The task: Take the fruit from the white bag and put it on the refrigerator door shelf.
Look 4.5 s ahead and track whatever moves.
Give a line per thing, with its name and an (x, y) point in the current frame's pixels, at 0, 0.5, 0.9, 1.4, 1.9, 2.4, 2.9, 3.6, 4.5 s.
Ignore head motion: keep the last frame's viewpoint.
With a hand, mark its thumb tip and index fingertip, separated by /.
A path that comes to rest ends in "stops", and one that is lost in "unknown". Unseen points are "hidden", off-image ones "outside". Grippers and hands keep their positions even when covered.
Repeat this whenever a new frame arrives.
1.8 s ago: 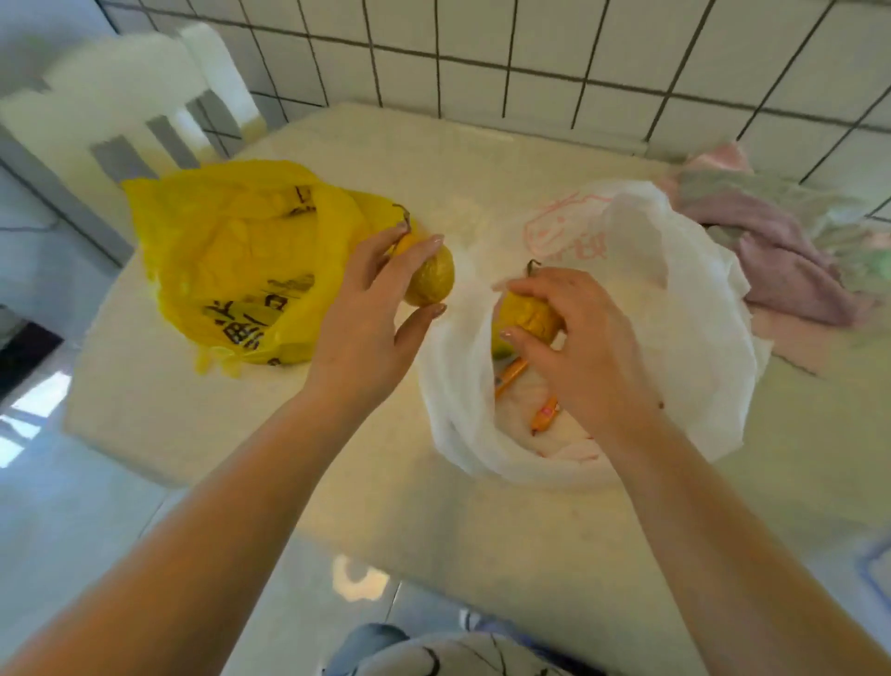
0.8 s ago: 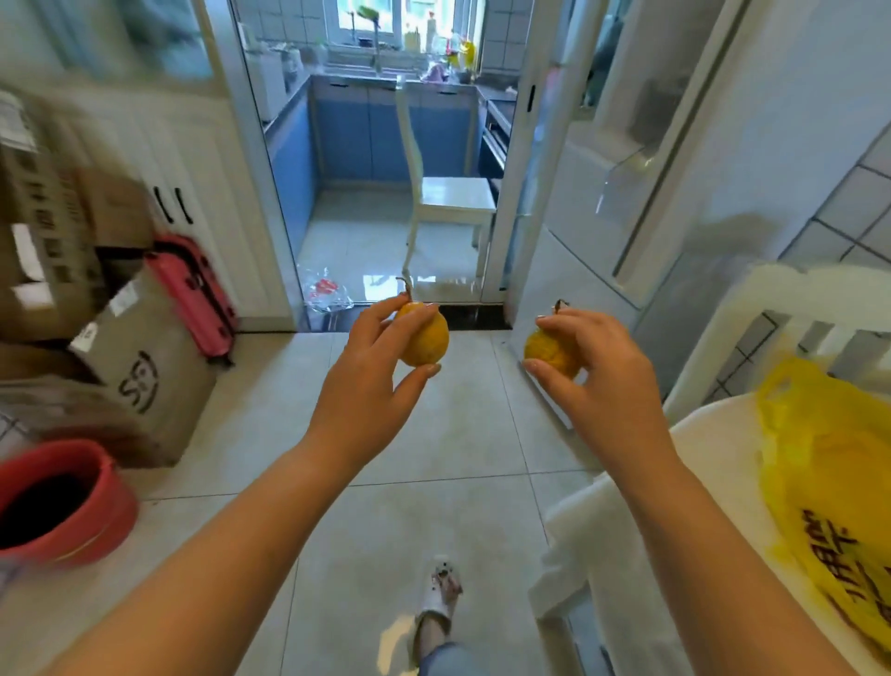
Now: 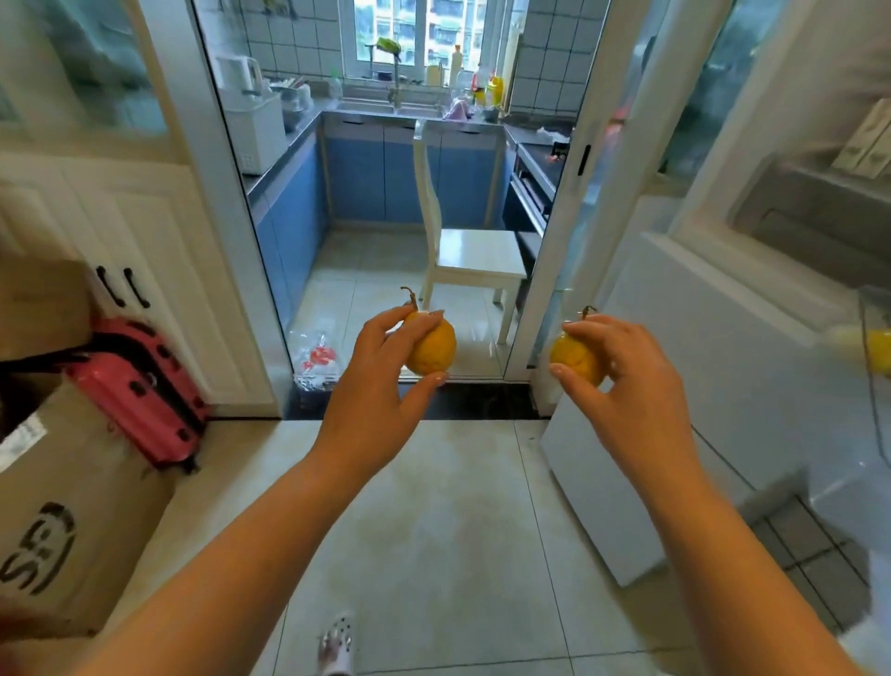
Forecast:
yellow passion fruit with curved stem: (429, 344) (519, 216) (639, 216) (812, 225) outside (889, 295) stops
wrinkled green-yellow passion fruit: (578, 357) (600, 240) (707, 239) (887, 253) outside outside outside (873, 339) (873, 339)
left hand: (446, 372)/(437, 310) (520, 240)/(530, 193) (636, 238)/(660, 197) (801, 248)/(836, 208) (869, 286)/outside (872, 287)/outside (872, 288)/outside (804, 291)/(848, 279) (584, 395)/(642, 405)
right hand: (548, 369)/(564, 319) (575, 239)/(602, 221) (685, 233)/(712, 218) (849, 242)/outside outside outside outside (859, 304)/outside (555, 406)/(621, 430)

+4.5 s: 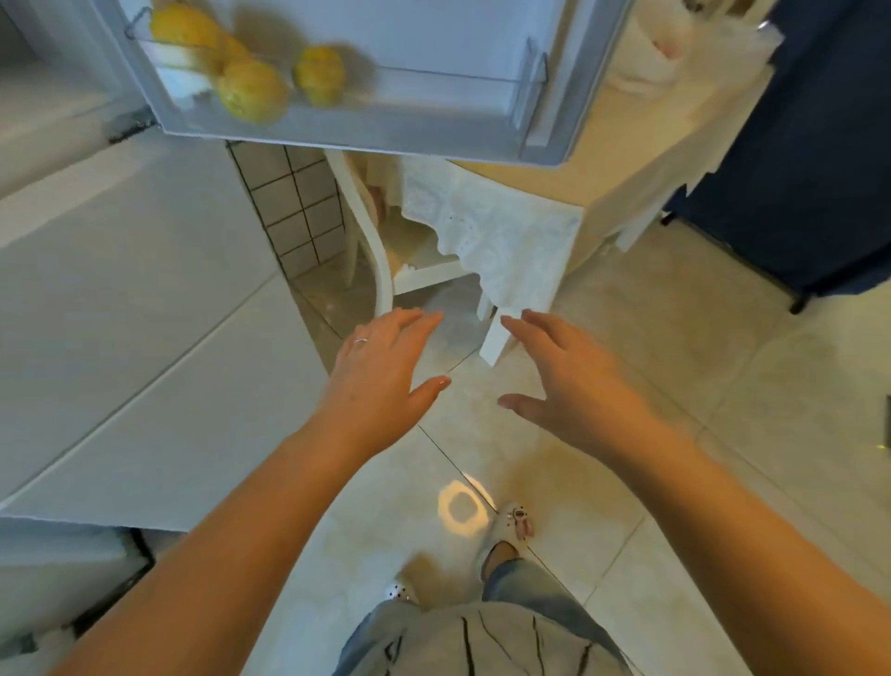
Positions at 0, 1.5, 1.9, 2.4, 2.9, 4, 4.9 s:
left hand: (449, 372)/(437, 302) (728, 129)/(726, 101) (703, 72)/(695, 47) (701, 30)/(687, 11) (701, 28)/(676, 23) (620, 46)/(610, 31) (599, 65)/(584, 52)
right hand: (495, 395)/(504, 308) (768, 134)/(780, 101) (745, 68)/(748, 38) (718, 29)/(705, 7) (708, 22)/outside (633, 31)/(616, 19) (618, 60)/(601, 49)

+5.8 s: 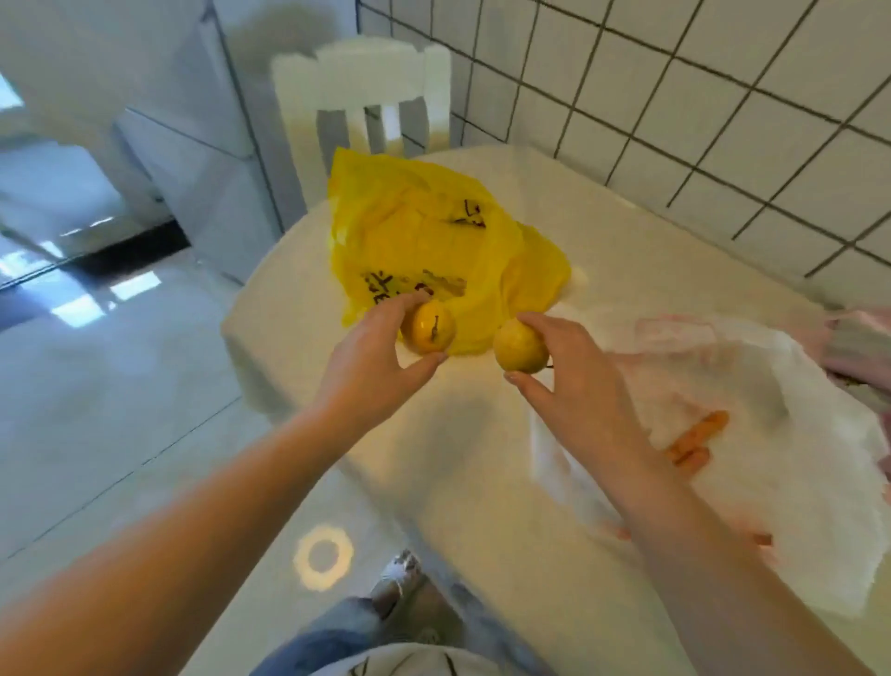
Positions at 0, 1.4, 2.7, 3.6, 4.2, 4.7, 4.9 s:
orange-yellow passion fruit: (427, 326) outside outside outside outside hidden hidden
greenish-yellow passion fruit: (521, 346) outside outside outside outside hidden hidden
left hand: (448, 354)/(428, 293) outside outside outside outside outside outside
right hand: (504, 374)/(515, 313) outside outside outside outside outside outside

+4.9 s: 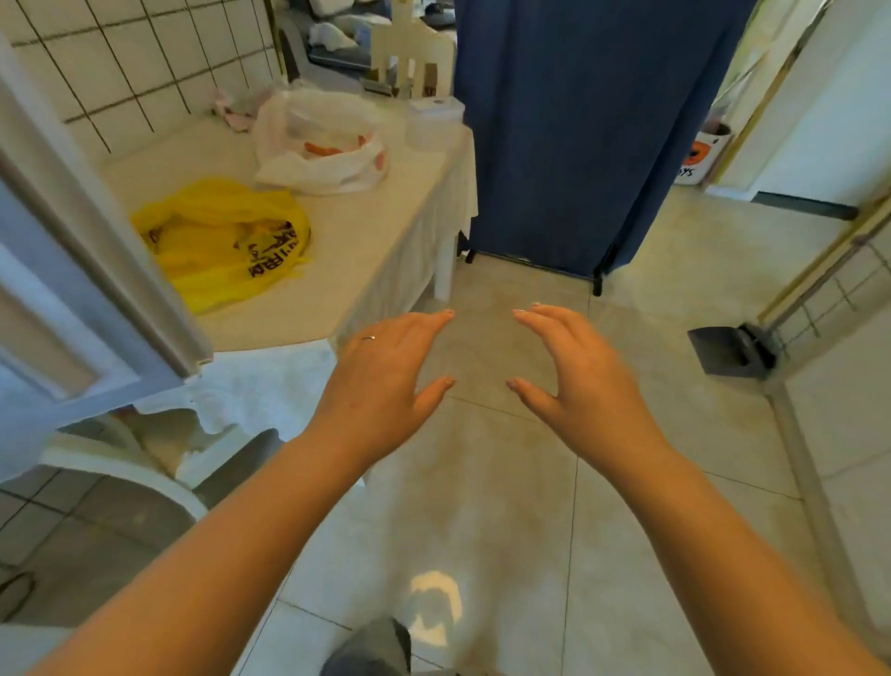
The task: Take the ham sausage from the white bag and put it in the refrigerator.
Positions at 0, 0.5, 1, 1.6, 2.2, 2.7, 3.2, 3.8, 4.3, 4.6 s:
pair of orange ham sausages: hidden (328, 150) (328, 150) (328, 150) (328, 150) (328, 150) (328, 150) (334, 170) (323, 163) (323, 164)
pair of orange ham sausages: hidden (344, 157) (344, 157) (344, 157) (344, 157) (344, 157) (370, 152) (370, 164) (349, 165) (353, 171)
left hand: (451, 378)/(445, 310) (426, 249)/(418, 217) (379, 173)/(367, 156) (377, 132)/(364, 123) (355, 123)/(346, 125) (374, 137)/(368, 141) (384, 135)/(380, 144) (340, 167)/(334, 169) (325, 151)/(310, 154) (324, 151)/(309, 153)
right hand: (505, 381)/(514, 310) (461, 246)/(458, 204) (423, 167)/(413, 139) (406, 126)/(389, 107) (370, 120)/(352, 111) (369, 145)/(349, 142) (374, 144)/(354, 140) (374, 151)/(364, 162) (353, 152)/(347, 157) (351, 155)/(342, 159)

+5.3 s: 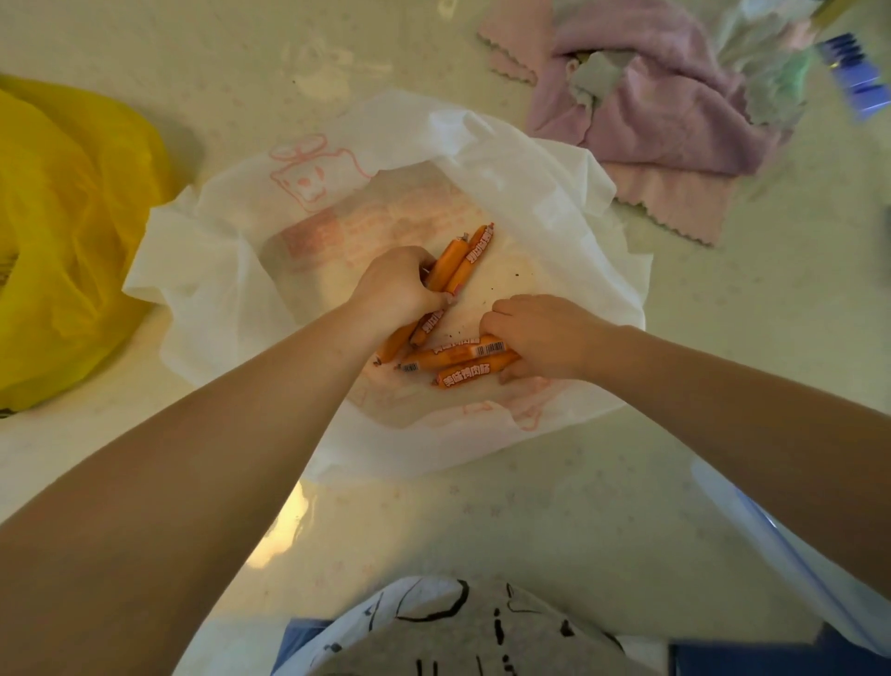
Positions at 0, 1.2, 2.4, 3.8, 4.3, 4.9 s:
pair of orange ham sausages: (440, 290) (185, 404) hidden hidden hidden hidden
pair of orange ham sausages: (469, 360) (304, 316) outside hidden hidden hidden
left hand: (454, 294)/(437, 268) (189, 398)/(203, 378) unknown
right hand: (496, 376)/(485, 334) (280, 346)/(268, 335) unknown

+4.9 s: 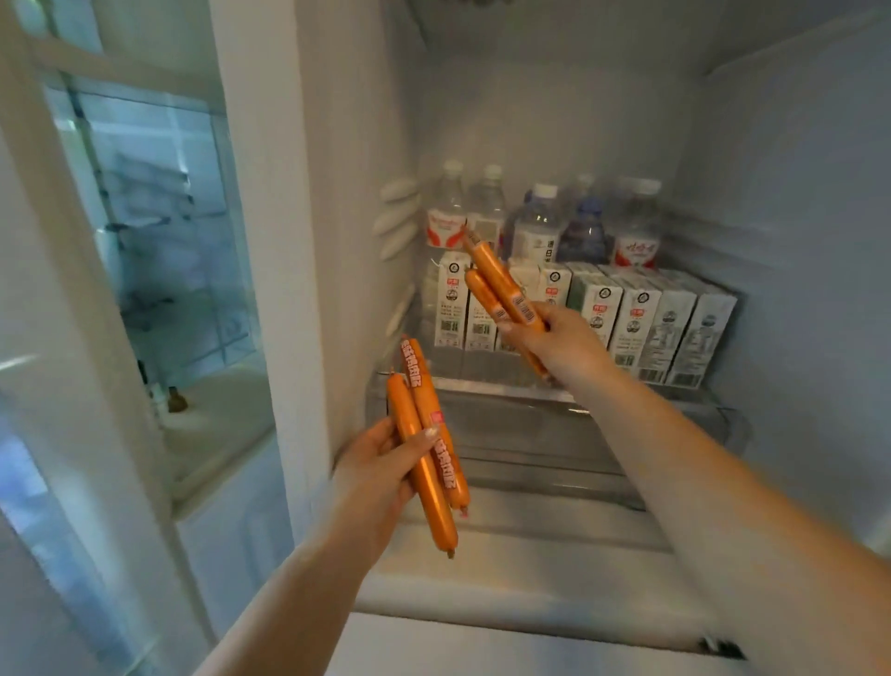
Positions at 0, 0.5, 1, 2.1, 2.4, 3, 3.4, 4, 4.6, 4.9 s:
pair of orange ham sausages: (429, 445) (442, 432) (451, 416) (522, 329) (507, 365) (500, 374) (508, 371) (494, 371) stops
pair of orange ham sausages: (508, 302) (465, 347) (468, 354) (490, 349) stops
left hand: (433, 433)/(431, 414) (448, 426)/(444, 409) (456, 408)/(453, 394) (515, 338)/(531, 294) (500, 388)/(517, 353) (467, 413)/(483, 365) (500, 388)/(503, 359) (500, 410)/(477, 366) (473, 465)/(456, 414) (522, 623)/(488, 502)
right hand: (499, 320)/(500, 313) (481, 361)/(478, 352) (494, 367)/(488, 349) (542, 315)/(542, 276) (529, 374)/(527, 346) (543, 396)/(538, 363) (518, 401)/(522, 355) (515, 407)/(522, 370) (527, 396)/(536, 342) (601, 525)/(607, 425)

